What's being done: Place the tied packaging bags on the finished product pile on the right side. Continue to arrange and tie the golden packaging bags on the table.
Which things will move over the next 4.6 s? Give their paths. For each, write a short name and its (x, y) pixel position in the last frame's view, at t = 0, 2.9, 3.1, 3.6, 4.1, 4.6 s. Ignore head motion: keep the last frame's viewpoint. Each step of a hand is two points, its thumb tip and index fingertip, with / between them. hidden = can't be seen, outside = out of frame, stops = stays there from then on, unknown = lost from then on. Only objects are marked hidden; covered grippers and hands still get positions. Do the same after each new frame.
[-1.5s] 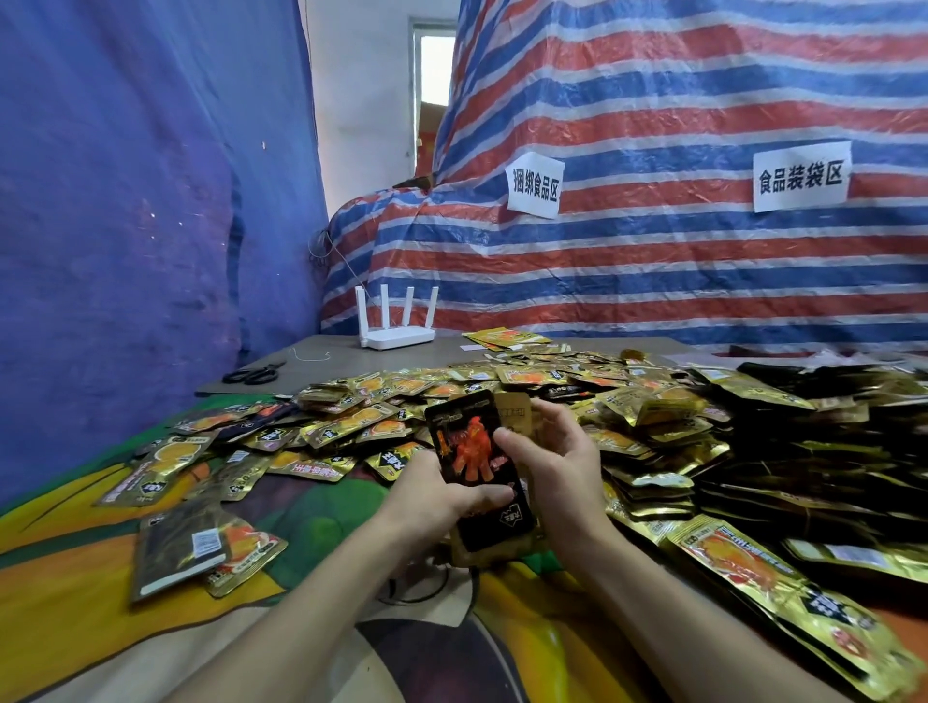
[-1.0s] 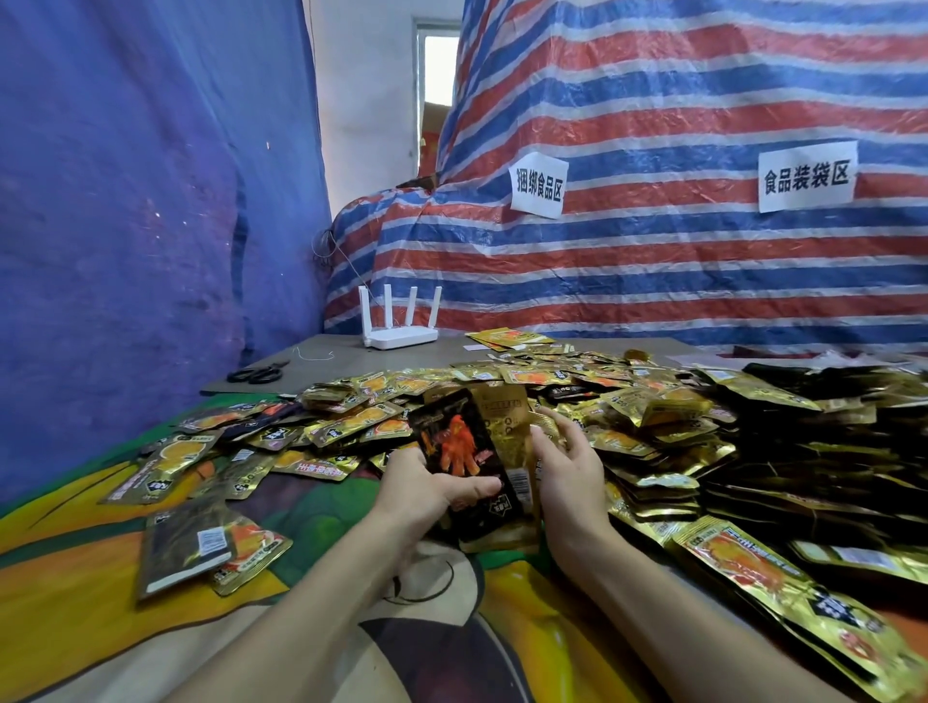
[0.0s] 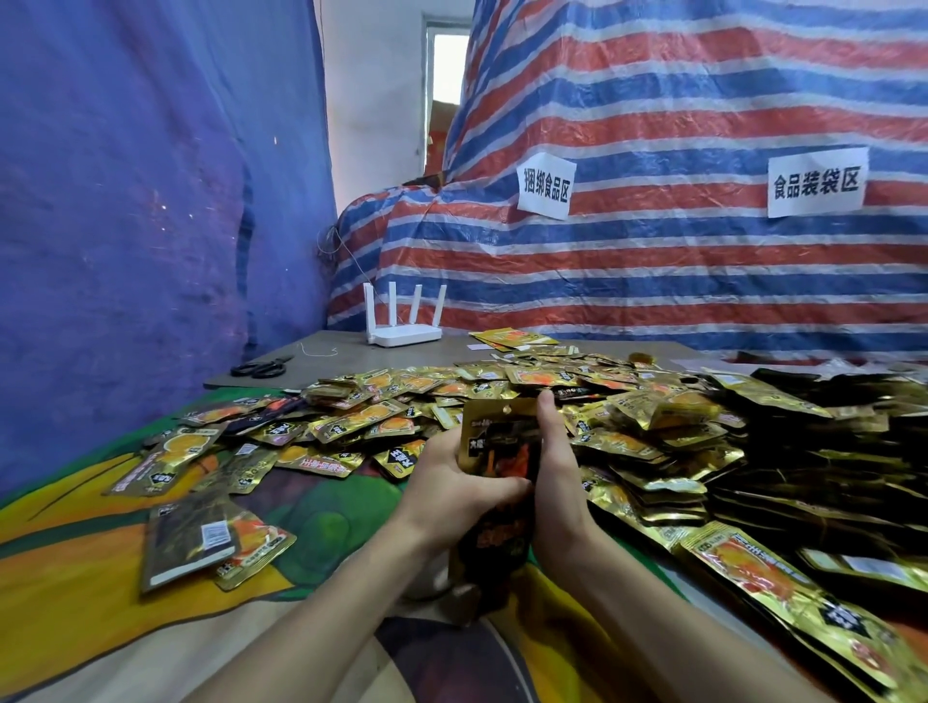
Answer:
bundle of snack bags with black front packet: (499, 490) (523, 516) (502, 497) (467, 488) (477, 499) (448, 488)
yellow rubber band: hidden outside (670, 437) (523, 464) (532, 457) (521, 458)
left hand: (529, 486)/(519, 451) (552, 534)/(565, 456) (549, 511)/(560, 462) (498, 510)/(512, 469) (509, 526)/(542, 466) (476, 497)/(509, 445)
right hand: (539, 385)/(472, 416) outside/(922, 446) (675, 441)/(677, 433) (522, 467)/(526, 465) (531, 463)/(536, 460) (564, 429)/(558, 439)

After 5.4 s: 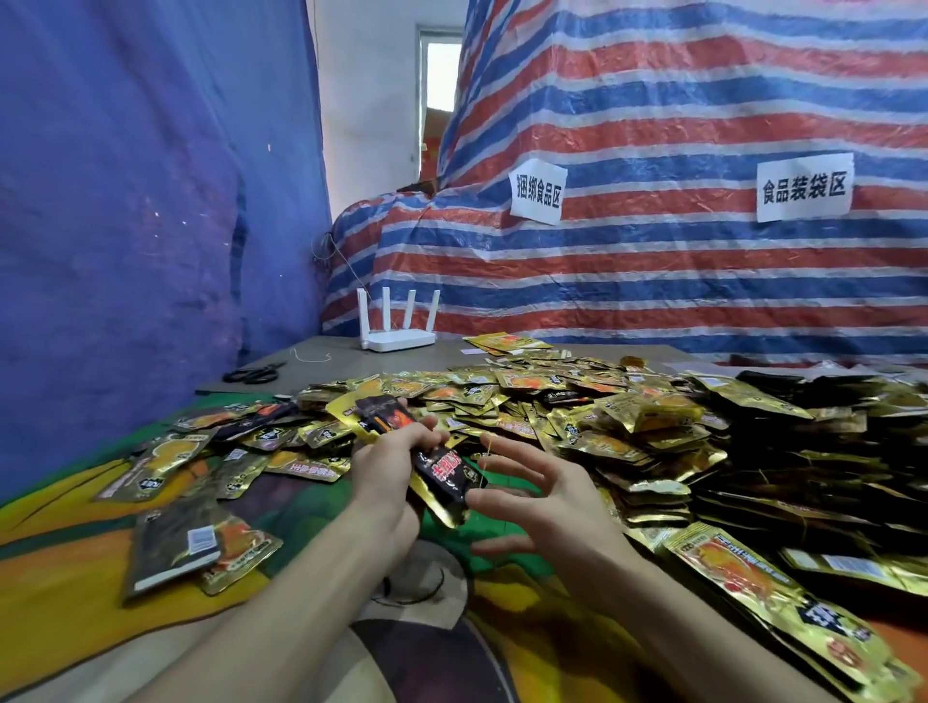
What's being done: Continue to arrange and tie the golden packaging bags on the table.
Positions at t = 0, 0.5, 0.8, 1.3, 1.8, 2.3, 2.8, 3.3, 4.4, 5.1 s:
bundle of snack bags with black front packet: (413, 452) (454, 454) (460, 460) (458, 457) (493, 453) (661, 393) (666, 400) (671, 407) stops
left hand: (440, 442)/(441, 425) (480, 442)/(498, 438) (488, 449)/(503, 447) (490, 451)/(511, 444) (519, 428)/(524, 450) (506, 439)/(511, 441) (470, 473)/(459, 432) (431, 468)/(412, 401) (424, 443)/(432, 423) (418, 442)/(439, 422)
right hand: (463, 504)/(475, 434) (453, 521)/(476, 439) (466, 523)/(479, 437) (445, 525)/(468, 455) (474, 505)/(507, 442) (642, 396)/(672, 386) (560, 384)/(588, 343) (486, 450)/(467, 389) (490, 437)/(469, 415) (495, 448)/(484, 415)

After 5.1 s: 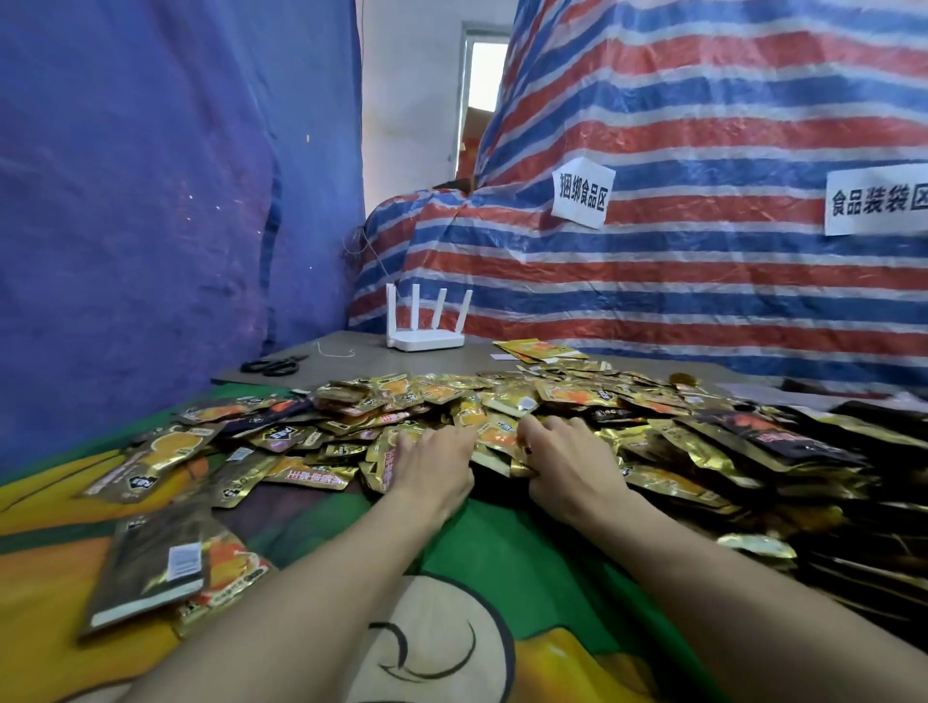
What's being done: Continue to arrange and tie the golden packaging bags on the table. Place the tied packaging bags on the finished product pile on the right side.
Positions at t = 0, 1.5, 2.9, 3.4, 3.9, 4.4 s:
bundle of golden snack bags: (496, 439) (602, 447) (564, 525) (564, 513) (594, 509) (555, 507)
left hand: (446, 458)/(471, 436) (447, 390)/(443, 377) (489, 663)/(532, 549) (471, 546)/(466, 511) (425, 467)/(427, 442) (559, 518)/(553, 494)
right hand: (537, 472)/(524, 431) (601, 425)/(604, 434) (548, 536)/(559, 504) (575, 489)/(591, 475) (588, 475)/(606, 458) (569, 471)/(571, 472)

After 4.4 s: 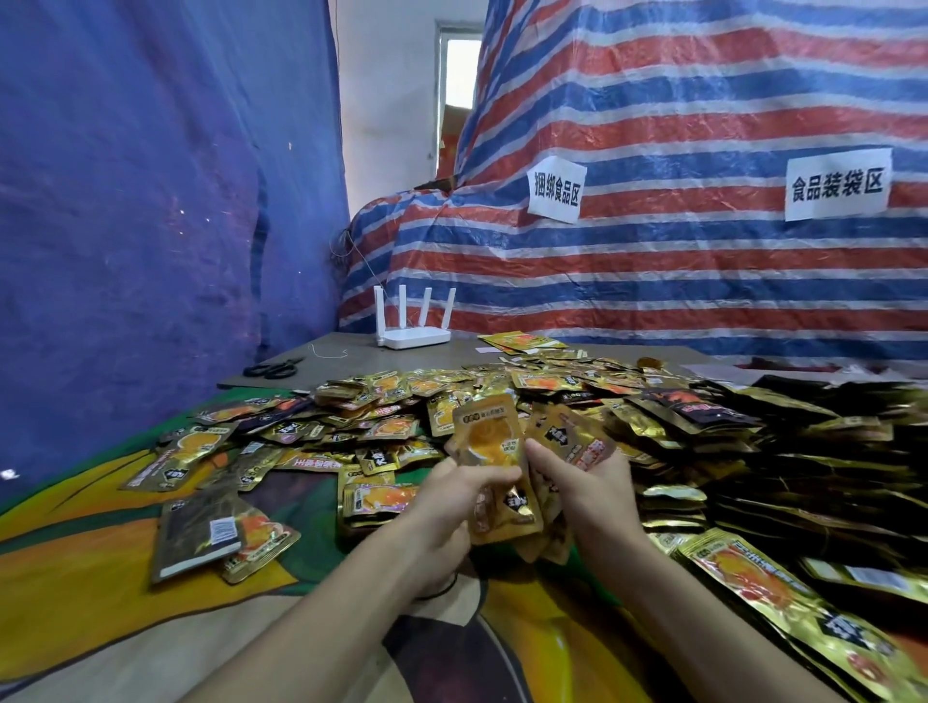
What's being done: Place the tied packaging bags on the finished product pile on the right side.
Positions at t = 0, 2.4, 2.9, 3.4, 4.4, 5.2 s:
bundle of golden snack bags: (519, 471) hidden hidden (465, 468) (435, 478) (435, 446)
yellow rubber band: hidden hidden outside (747, 466) (507, 454) (462, 451)
right hand: (528, 442)/(531, 444) outside outside (759, 442)/(763, 452) (558, 444)/(561, 450) (419, 497)/(447, 432)

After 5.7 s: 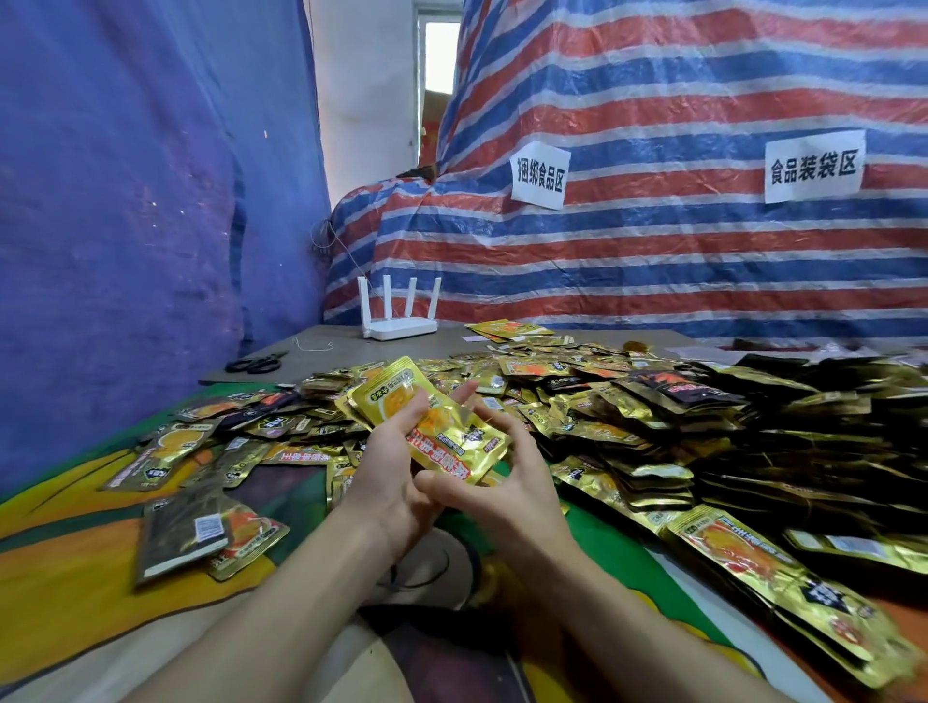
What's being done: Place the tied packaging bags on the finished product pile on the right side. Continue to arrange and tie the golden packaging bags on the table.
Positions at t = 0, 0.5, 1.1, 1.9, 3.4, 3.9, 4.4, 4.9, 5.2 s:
bundle of golden snack bags: (432, 425) (440, 427) (451, 434) (435, 426) (574, 518) stops
stack of golden snack bags with barcode: hidden hidden hidden hidden (475, 407) (476, 408) (458, 403) (446, 409) (465, 414)
left hand: (426, 386)/(480, 390) (450, 396)/(483, 399) (451, 400)/(497, 417) (434, 392)/(476, 398) (451, 426)/(460, 378) (450, 429)/(481, 413) (420, 402)/(450, 389) (406, 381)/(412, 380) (416, 383)/(432, 371)
right hand: (414, 495)/(460, 410) (426, 503)/(452, 420) (420, 478)/(491, 391) (422, 472)/(463, 411) (482, 428)/(496, 377) (498, 425)/(492, 417) (485, 441)/(481, 394) (527, 388)/(515, 392) (531, 362)/(524, 352)

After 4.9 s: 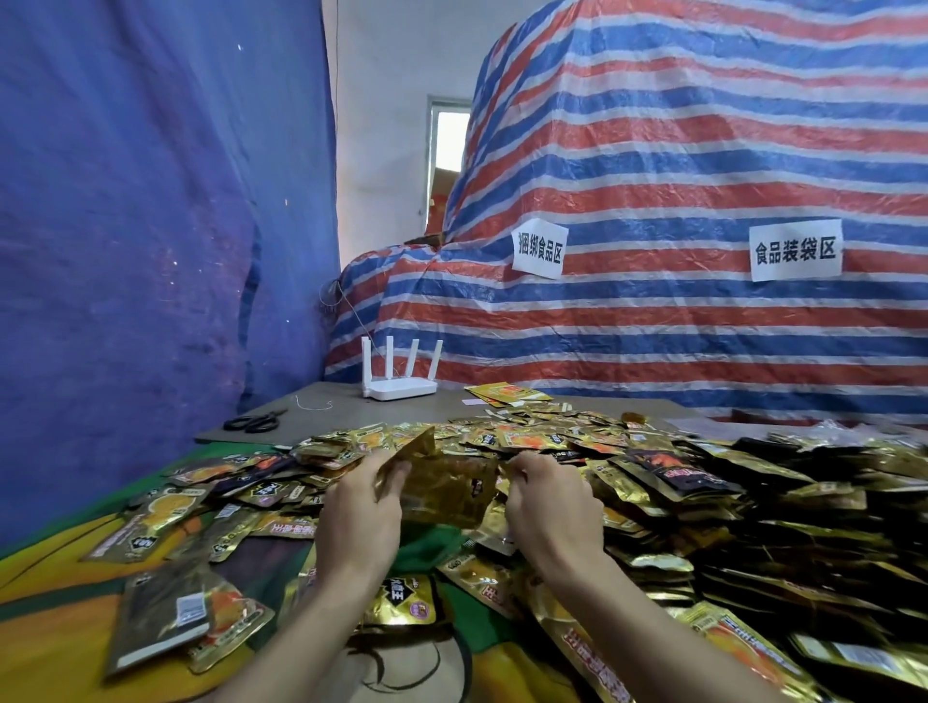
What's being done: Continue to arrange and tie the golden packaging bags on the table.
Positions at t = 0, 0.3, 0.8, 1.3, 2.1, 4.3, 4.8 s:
stack of golden snack bags with barcode: (442, 486) (461, 493) (434, 482) (460, 521) (471, 547) hidden hidden
left hand: (404, 457)/(409, 455) (413, 460)/(430, 448) (402, 442)/(405, 436) (464, 484)/(435, 451) (455, 490)/(479, 503) unknown
right hand: (524, 467)/(511, 470) (527, 443)/(520, 432) (560, 420)/(558, 412) (435, 552)/(456, 488) (469, 550)/(465, 500) (680, 543)/(679, 538) outside

